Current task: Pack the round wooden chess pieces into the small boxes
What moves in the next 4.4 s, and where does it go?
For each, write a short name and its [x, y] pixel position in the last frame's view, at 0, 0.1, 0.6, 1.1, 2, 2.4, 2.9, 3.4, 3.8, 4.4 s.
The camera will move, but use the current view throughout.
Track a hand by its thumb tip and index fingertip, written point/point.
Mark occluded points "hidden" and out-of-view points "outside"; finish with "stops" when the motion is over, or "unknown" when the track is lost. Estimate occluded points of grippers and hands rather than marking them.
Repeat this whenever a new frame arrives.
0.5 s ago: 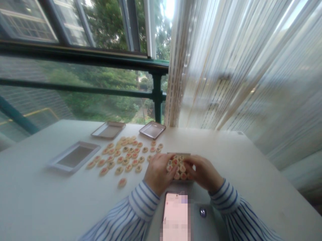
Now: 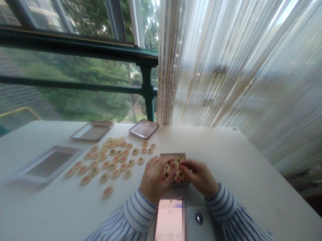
left hand: [174, 171]/[172, 161] [174, 172]/[173, 162] [174, 175]/[174, 165] [170, 173]/[174, 167] [172, 174]/[176, 169] [170, 172]/[173, 166] [171, 171]/[173, 167] [171, 170]/[172, 166] [171, 171]/[173, 168] [167, 168]/[168, 163]
right hand: [182, 169]/[178, 167] [180, 170]/[177, 167] [179, 171]/[176, 168] [179, 172]/[176, 170] [180, 173]/[177, 171] [180, 174]/[176, 169] stops

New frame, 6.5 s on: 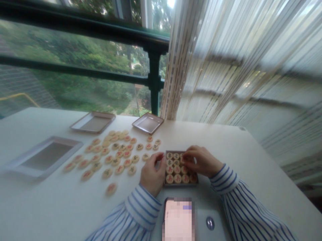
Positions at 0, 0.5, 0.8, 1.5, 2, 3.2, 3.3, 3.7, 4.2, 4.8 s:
round wooden chess piece: [149, 147] [149, 147] [149, 147] [149, 147] [149, 147] [149, 147] [149, 147] [148, 147] [147, 144] [160, 150]
left hand: [165, 159]/[164, 155] [165, 159]/[165, 155] [166, 159]/[165, 156] [166, 159]/[165, 155] [165, 159]/[164, 155] [149, 150]/[149, 144] [149, 148]/[150, 143] [150, 147]/[151, 143] [149, 146]/[150, 140] [162, 153]/[162, 145]
right hand: [185, 164]/[183, 161] [186, 164]/[183, 160] [186, 164]/[183, 161] [186, 164]/[183, 162] [189, 161]/[185, 157] [172, 150]/[169, 149] [169, 150]/[166, 148] [161, 147]/[159, 146] [164, 147]/[161, 146] [178, 151]/[174, 149]

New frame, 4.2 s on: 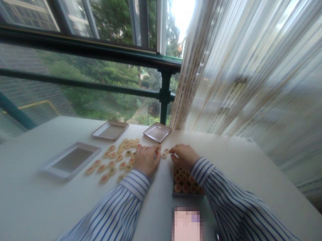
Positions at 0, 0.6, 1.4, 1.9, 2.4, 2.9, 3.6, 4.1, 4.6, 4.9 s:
round wooden chess piece: [157, 153] [170, 158] [184, 165] [182, 168] [182, 169] [182, 167] [181, 168] [180, 168] [180, 168] [183, 168]
left hand: [159, 154]/[160, 149] [172, 162]/[172, 154] [182, 174]/[184, 166] [180, 177]/[183, 169] [182, 178]/[181, 169] [180, 175]/[180, 167] [177, 172]/[178, 166] [178, 170]/[178, 166] [178, 172]/[179, 167] [176, 170]/[176, 167]
right hand: [173, 156]/[170, 154] [186, 160]/[183, 158] [189, 167]/[186, 166] [186, 171]/[183, 170] [186, 171]/[183, 170] [187, 167]/[184, 166] [184, 173]/[179, 165] [183, 176]/[180, 167] [183, 177]/[179, 169] [186, 174]/[184, 169]

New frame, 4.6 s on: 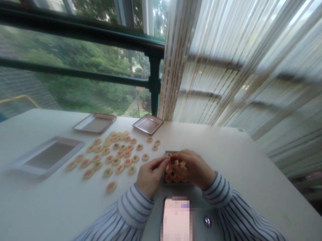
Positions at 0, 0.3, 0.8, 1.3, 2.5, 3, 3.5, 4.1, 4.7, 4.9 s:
right hand: [172, 167]/[169, 160] [176, 164]/[174, 160] [178, 160]/[177, 158] [176, 162]/[176, 160] [176, 163]/[176, 160] [177, 162]/[176, 160] [177, 162]/[177, 162] stops

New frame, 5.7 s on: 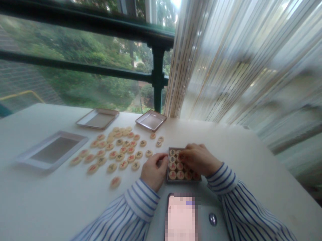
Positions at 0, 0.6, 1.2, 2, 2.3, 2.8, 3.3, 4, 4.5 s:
right hand: [182, 160]/[180, 158] [182, 160]/[181, 159] [190, 152]/[186, 147] [201, 165]/[196, 159] [200, 166]/[195, 159] [200, 165]/[194, 159] [200, 165]/[196, 158] [199, 165]/[194, 158] [200, 163]/[197, 158]

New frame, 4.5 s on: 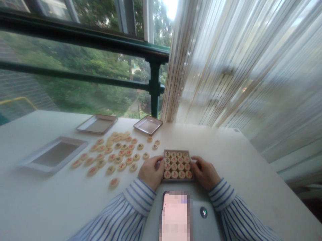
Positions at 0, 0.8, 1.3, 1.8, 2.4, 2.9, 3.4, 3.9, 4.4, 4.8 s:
left hand: [163, 162]/[164, 159] [160, 165]/[160, 160] [155, 176]/[157, 170] [144, 190]/[147, 186] [137, 193]/[139, 188] [129, 198]/[133, 192] [107, 192]/[109, 183] [97, 172]/[99, 162] [95, 152]/[97, 145] [84, 155]/[87, 149]
right hand: [193, 163]/[191, 160] [196, 161]/[192, 158] [190, 164]/[187, 161] [180, 166]/[177, 164] [168, 168]/[166, 168] [160, 169]/[158, 168] [162, 162]/[159, 158] [170, 144]/[165, 141] [160, 146]/[156, 144] [154, 147]/[150, 147]

